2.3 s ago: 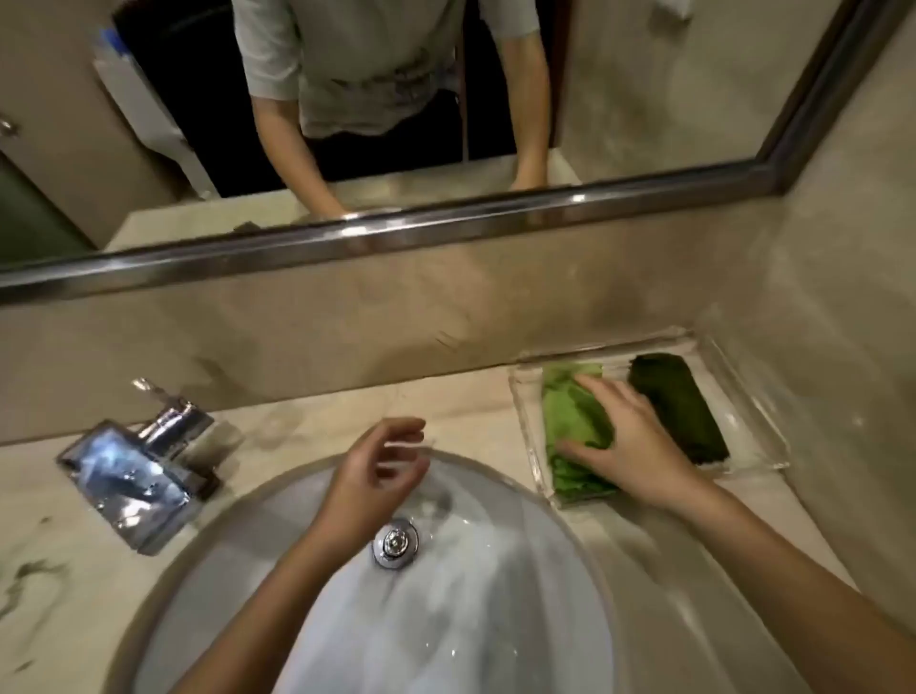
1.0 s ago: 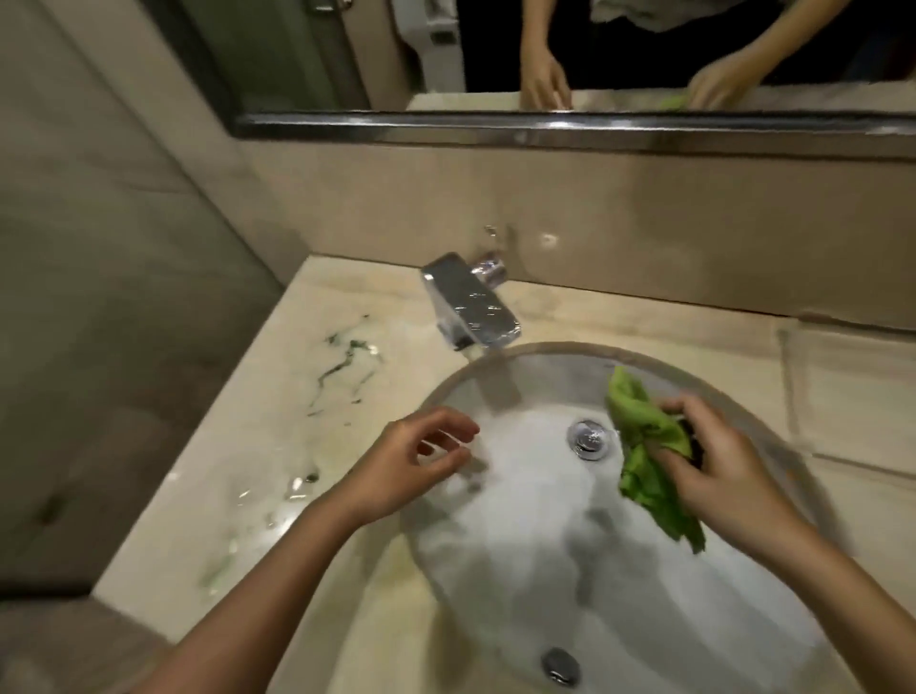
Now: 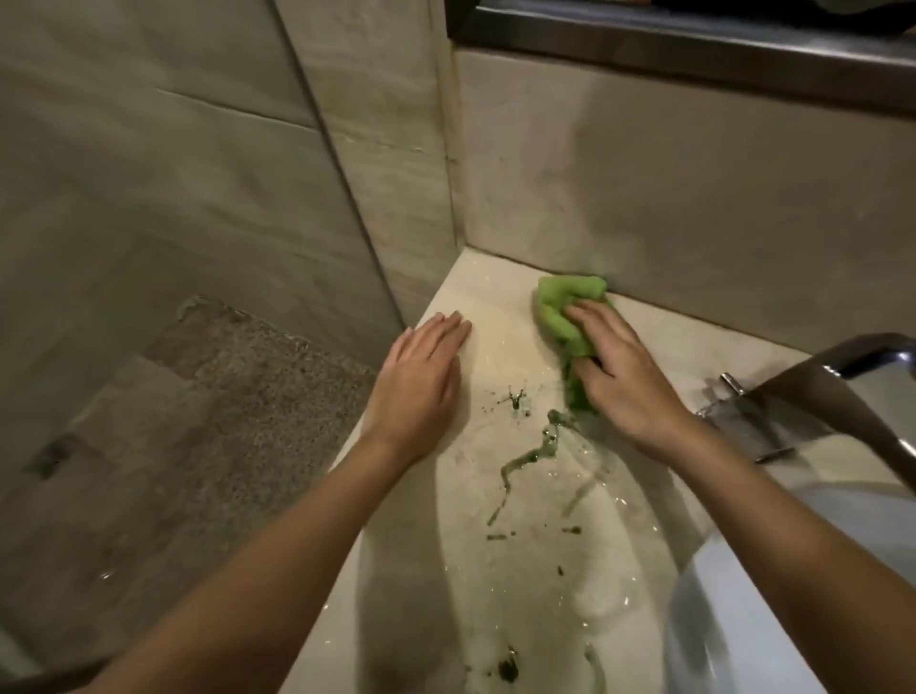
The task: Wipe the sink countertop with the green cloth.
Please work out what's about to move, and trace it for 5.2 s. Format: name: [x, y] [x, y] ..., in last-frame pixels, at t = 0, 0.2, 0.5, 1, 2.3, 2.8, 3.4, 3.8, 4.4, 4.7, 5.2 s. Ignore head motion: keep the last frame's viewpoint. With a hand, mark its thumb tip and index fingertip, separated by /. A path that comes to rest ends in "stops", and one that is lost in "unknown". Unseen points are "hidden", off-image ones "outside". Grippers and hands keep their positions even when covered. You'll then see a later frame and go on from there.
light green cloth: [568, 326] [546, 315] [559, 344] [544, 325] [492, 378] [489, 370] [506, 299] [531, 325] [432, 390] [458, 356] [423, 388]
left hand: [457, 355]/[463, 320] [457, 352]/[458, 311] [459, 352]/[458, 312] [458, 351]/[453, 308] [434, 378]/[420, 323] [426, 375]/[411, 325] [429, 376]/[411, 325] [430, 373]/[410, 325] [387, 385]/[388, 350] [374, 436]/[368, 395] [371, 438]/[368, 399]
right hand: [577, 356]/[566, 302] [525, 314]/[542, 283] [555, 360]/[550, 342] [561, 338]/[537, 297] [502, 397]/[481, 358] [509, 395]/[483, 356] [514, 318]/[502, 286] [543, 350]/[526, 314] [455, 411]/[431, 381] [465, 386]/[451, 351] [442, 417]/[423, 381]

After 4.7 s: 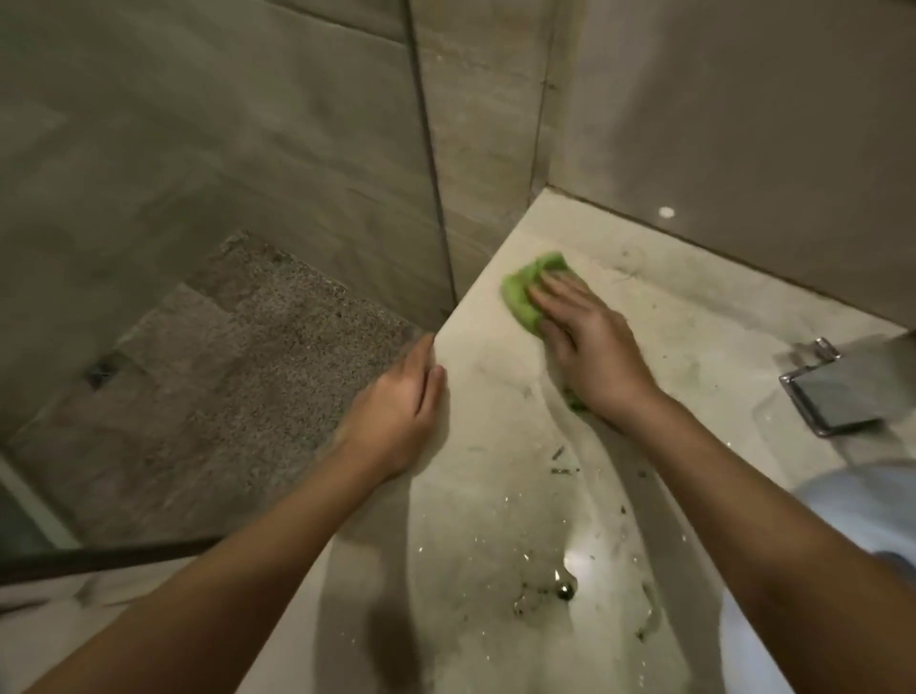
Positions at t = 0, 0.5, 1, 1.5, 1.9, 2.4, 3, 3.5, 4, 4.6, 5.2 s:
light green cloth: [532, 296] [494, 324] [488, 377] [481, 430] [480, 447] [520, 415] [383, 469] [380, 552] [420, 534] [374, 500] [323, 660]
left hand: [444, 364]/[435, 327] [438, 367]/[435, 331] [435, 390]/[423, 340] [407, 480]/[394, 402] [407, 480]/[391, 401] [410, 480]/[382, 401] [332, 568]/[311, 487] [326, 586]/[309, 492] [323, 585]/[311, 492] [231, 648]/[252, 583] [241, 651]/[253, 583]
right hand: [537, 327]/[526, 290] [510, 355]/[495, 317] [502, 407]/[484, 369] [503, 463]/[475, 431] [503, 481]/[476, 446] [539, 442]/[513, 407] [406, 501]/[386, 467] [406, 588]/[376, 554] [452, 564]/[415, 532] [391, 533]/[368, 496] [362, 692]/[316, 663]

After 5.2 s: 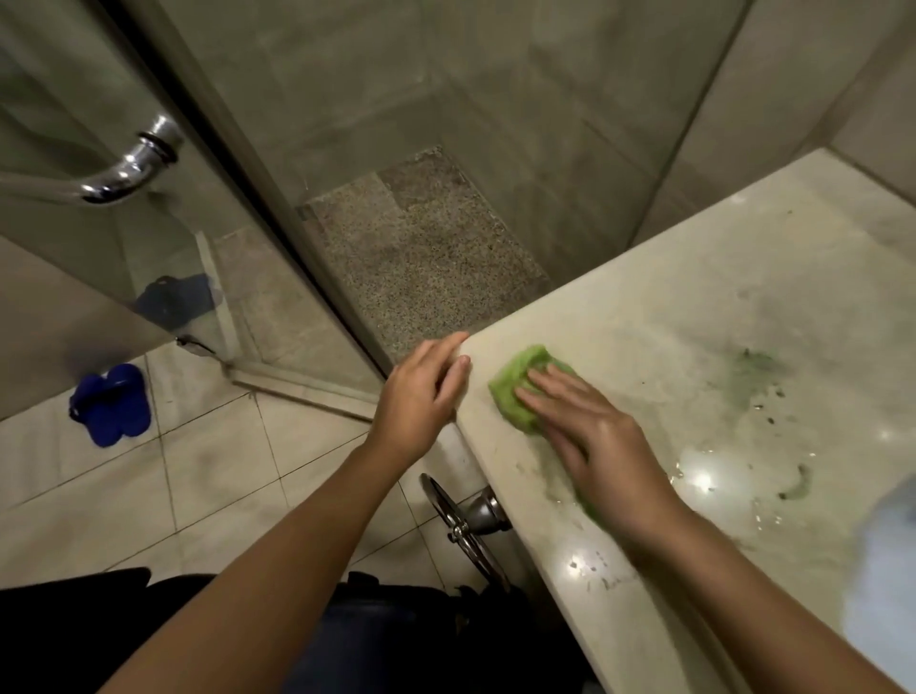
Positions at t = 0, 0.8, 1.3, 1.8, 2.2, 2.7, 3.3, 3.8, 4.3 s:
light green cloth: [521, 389] [461, 406] [545, 464] [877, 319] outside [878, 281] [901, 231] [840, 260] outside
left hand: [467, 357]/[467, 334] [407, 373]/[424, 339] [468, 373]/[481, 344] [674, 299]/[693, 274] [800, 230]/[810, 207] [798, 235]/[821, 206] [800, 234]/[820, 205] [803, 234]/[821, 204] [769, 272]/[796, 256]
right hand: [538, 425]/[517, 388] [481, 440]/[458, 410] [564, 493]/[541, 463] [883, 343]/[887, 297] outside [876, 318]/[881, 277] [895, 264]/[896, 235] [860, 283]/[833, 268] outside

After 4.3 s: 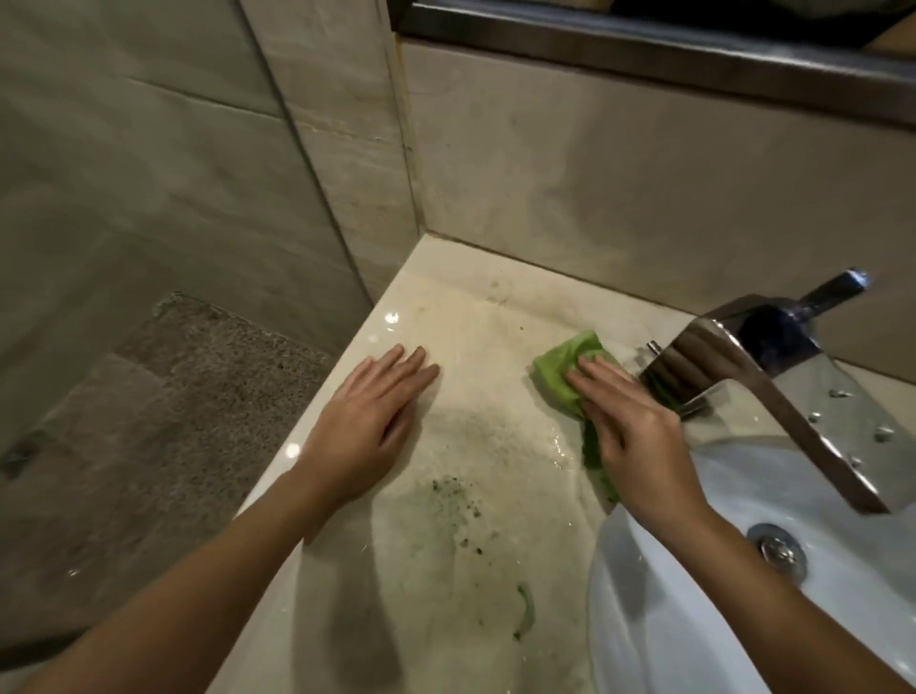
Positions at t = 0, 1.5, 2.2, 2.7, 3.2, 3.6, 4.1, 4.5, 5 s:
light green cloth: [571, 378] [514, 420] [476, 452] [434, 451] [417, 491] [428, 470] [382, 545] [425, 545] [420, 538]
left hand: [415, 396]/[436, 360] [362, 411]/[382, 381] [343, 450]/[367, 407] [343, 448]/[368, 407] [344, 453]/[368, 413] [329, 516]/[344, 458] [331, 519]/[343, 461] [331, 516]/[342, 460] [272, 611]/[285, 535]
right hand: [593, 410]/[572, 372] [533, 447]/[506, 414] [472, 457]/[463, 437] [439, 464]/[429, 446] [426, 501]/[415, 484] [431, 484]/[422, 465] [389, 568]/[382, 552] [424, 566]/[421, 560] [418, 555]/[407, 519]

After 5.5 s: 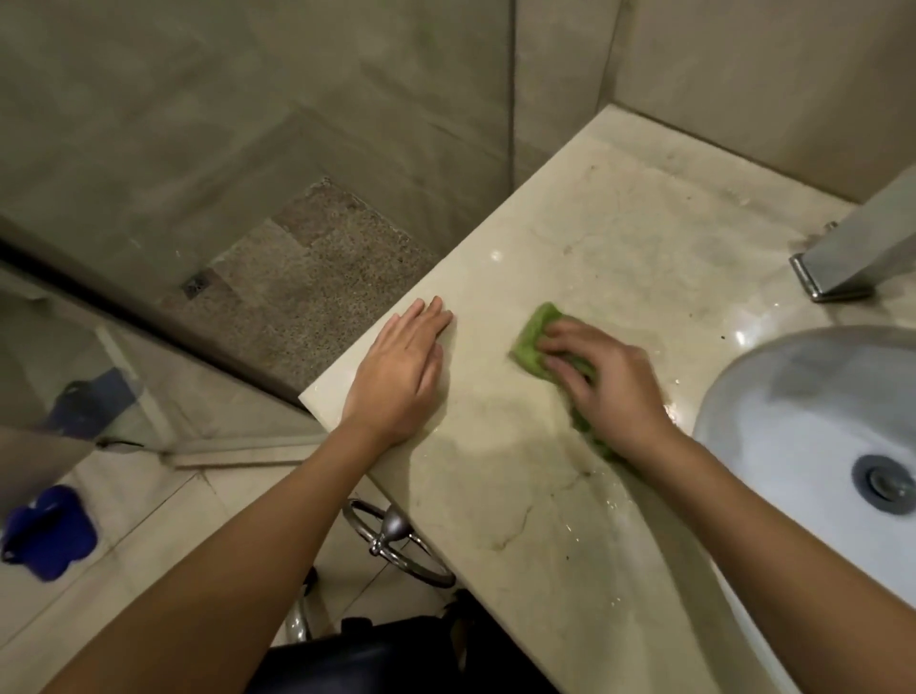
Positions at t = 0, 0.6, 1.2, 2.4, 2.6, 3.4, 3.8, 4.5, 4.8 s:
light green cloth: [544, 351] [518, 488] [532, 496] [621, 463] [684, 334] [650, 334] [628, 383] [585, 398] [603, 473]
left hand: [436, 343]/[448, 310] [437, 361]/[442, 325] [443, 392]/[454, 355] [549, 341]/[564, 313] [550, 343]/[565, 314] [600, 269]/[612, 247] [598, 267]/[611, 244] [519, 353]/[533, 331] [507, 382]/[520, 357]
right hand: [543, 369]/[536, 352] [535, 517]/[522, 502] [551, 513]/[538, 508] [639, 482]/[621, 470] [686, 349]/[677, 335] [666, 356]/[649, 333] [642, 405]/[622, 383] [599, 421]/[583, 401] [618, 491]/[604, 463]

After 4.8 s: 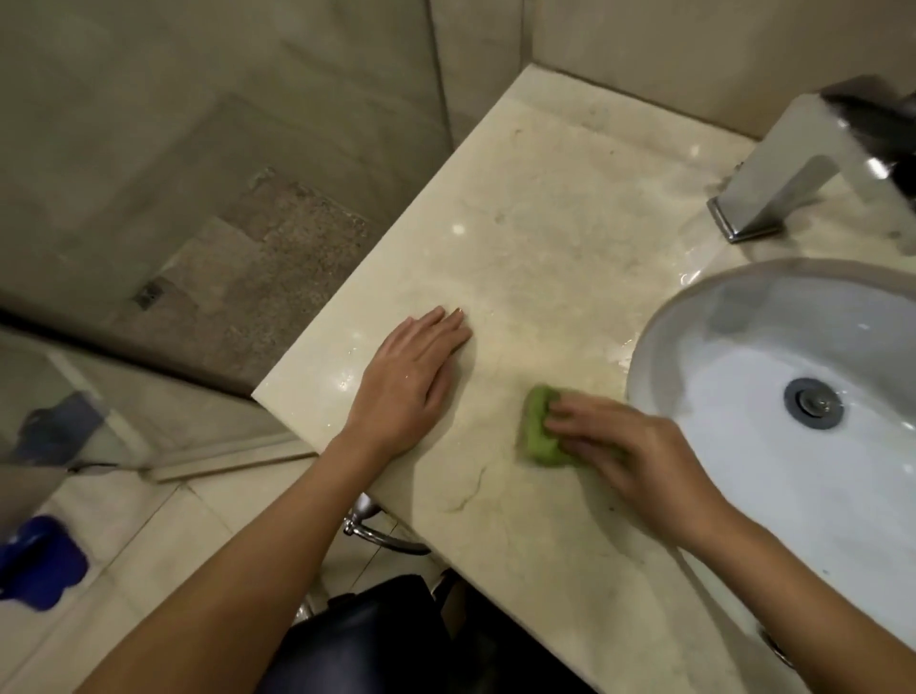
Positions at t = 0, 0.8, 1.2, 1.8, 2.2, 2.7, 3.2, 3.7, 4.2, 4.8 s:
light green cloth: [545, 426] [522, 500] [583, 495] [572, 622] [580, 651] outside outside outside outside outside
left hand: [451, 354]/[463, 328] [445, 356]/[461, 330] [486, 435]/[503, 403] [515, 462]/[519, 415] [518, 471]/[520, 417] [512, 468]/[518, 417] [725, 574]/[739, 538] [726, 580]/[729, 544] outside outside
right hand: [560, 441]/[546, 418] [539, 518]/[518, 497] [599, 510]/[582, 482] [599, 655]/[571, 603] [609, 680]/[584, 643] outside outside outside outside outside

